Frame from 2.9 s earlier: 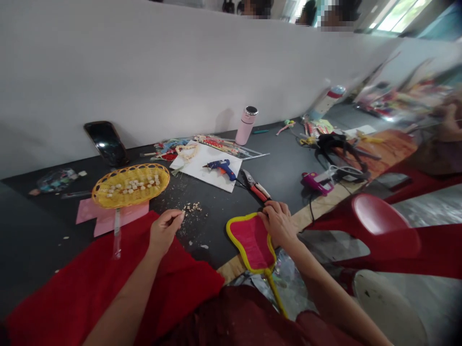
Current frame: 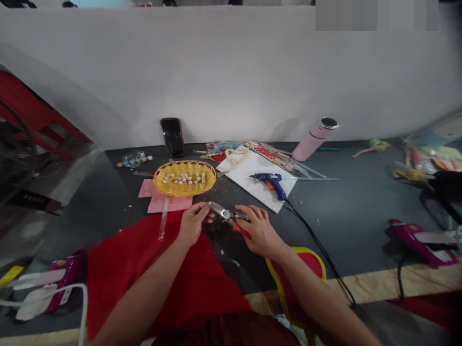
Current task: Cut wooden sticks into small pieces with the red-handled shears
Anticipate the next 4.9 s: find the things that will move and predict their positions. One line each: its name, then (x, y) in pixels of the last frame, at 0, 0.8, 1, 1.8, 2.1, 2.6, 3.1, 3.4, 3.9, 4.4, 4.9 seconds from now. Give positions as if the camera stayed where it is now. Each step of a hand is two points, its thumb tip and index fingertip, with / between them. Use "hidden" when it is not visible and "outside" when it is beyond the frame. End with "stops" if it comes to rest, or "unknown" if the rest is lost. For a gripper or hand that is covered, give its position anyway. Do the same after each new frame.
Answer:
left hand: (210, 207)/(210, 206) (210, 208)/(211, 209) (211, 209)/(211, 210) (211, 211)/(211, 214) (211, 212)/(211, 217) stops
right hand: (248, 232)/(233, 224) (243, 234)/(233, 211) stops

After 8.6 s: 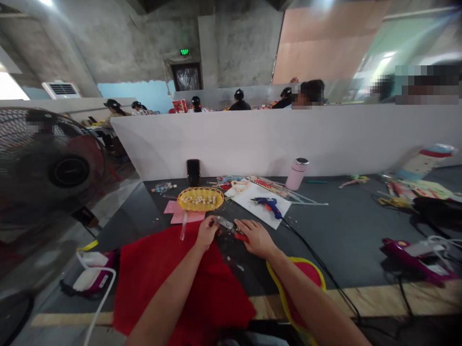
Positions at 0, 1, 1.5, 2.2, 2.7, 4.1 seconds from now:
red-handled shears: (232, 228) (248, 224) (245, 224) (245, 227) hidden (225, 227)
small wooden stick: (217, 219) (237, 219) (233, 215) (232, 217) hidden (208, 216)
left hand: (221, 219)/(220, 220) (225, 223)/(226, 226) (221, 223)/(220, 225) (221, 225)/(222, 227) (220, 223)/(219, 226) (211, 219)/(210, 215)
right hand: (245, 236)/(234, 219) (253, 229)/(247, 213) (249, 230)/(244, 216) (247, 232)/(243, 216) unknown

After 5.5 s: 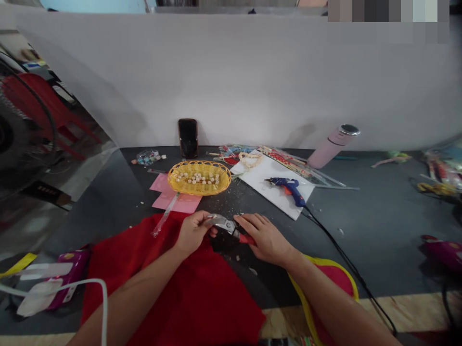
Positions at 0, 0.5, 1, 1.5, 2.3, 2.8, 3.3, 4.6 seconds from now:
red-handled shears: (233, 230) (233, 227) (233, 227) (235, 226) (234, 228) (234, 228) (233, 229) (242, 220)
small wooden stick: (211, 217) (212, 216) (213, 215) (212, 215) (212, 215) (212, 215) (212, 216) (222, 204)
red cloth: (172, 288) (172, 288) (172, 288) (172, 288) (172, 288) (172, 288) (172, 288) (160, 289)
left hand: (215, 219)/(215, 223) (216, 218)/(214, 222) (216, 217)/(215, 221) (215, 216)/(215, 221) (217, 218)/(216, 219) (217, 219)/(215, 220) (216, 220)/(215, 222) (190, 231)/(195, 225)
right hand: (253, 240)/(235, 218) (252, 239)/(235, 218) (251, 240)/(235, 217) (251, 239)/(240, 232) (249, 239)/(238, 231) (249, 241)/(238, 234) (250, 240)/(239, 235) (254, 231)/(247, 230)

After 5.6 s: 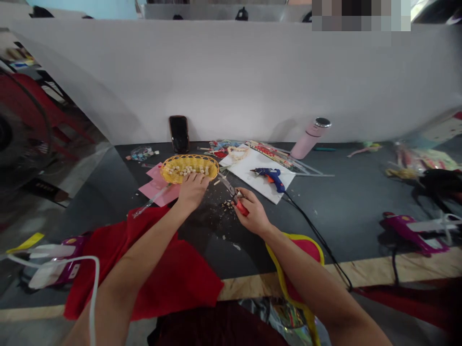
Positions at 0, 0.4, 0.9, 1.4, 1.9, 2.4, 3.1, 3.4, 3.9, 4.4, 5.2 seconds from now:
red-handled shears: (235, 196) (235, 195) (229, 197) (223, 209) stops
small wooden stick: (217, 182) (218, 181) (208, 188) (202, 197) (203, 199) stops
yellow woven basket: (190, 169) (185, 169) (178, 169) stops
left hand: (205, 184)/(209, 181) (193, 187)/(200, 184) (207, 197)/(207, 187) (207, 201)/(206, 200) (206, 203)/(208, 201) (206, 202)/(207, 204) (206, 205)/(207, 205) (207, 205)/(207, 205) (206, 206)/(209, 204) (206, 205)/(209, 205) (207, 206)/(208, 208)
right hand: (236, 208)/(233, 206) (237, 207)/(234, 205) (238, 211)/(233, 208) (236, 219)/(226, 213) (234, 220)/(225, 214) stops

